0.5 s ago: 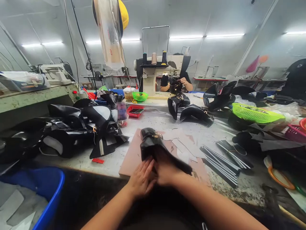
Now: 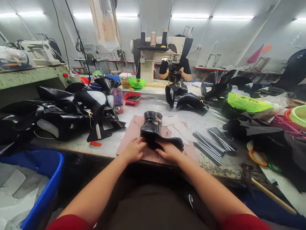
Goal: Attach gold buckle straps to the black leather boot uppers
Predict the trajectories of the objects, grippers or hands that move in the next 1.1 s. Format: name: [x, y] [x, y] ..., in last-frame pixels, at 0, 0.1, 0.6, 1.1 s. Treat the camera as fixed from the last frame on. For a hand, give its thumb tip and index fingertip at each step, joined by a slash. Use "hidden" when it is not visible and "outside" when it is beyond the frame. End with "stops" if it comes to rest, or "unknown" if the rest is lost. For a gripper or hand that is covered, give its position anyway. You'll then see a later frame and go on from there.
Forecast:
left hand: [140, 150]/[147, 146] [140, 148]/[147, 146] [148, 138]/[149, 136] [145, 140]/[152, 141]
right hand: [157, 151]/[154, 141] [156, 150]/[153, 142] [161, 146]/[154, 137] [161, 152]/[153, 146]

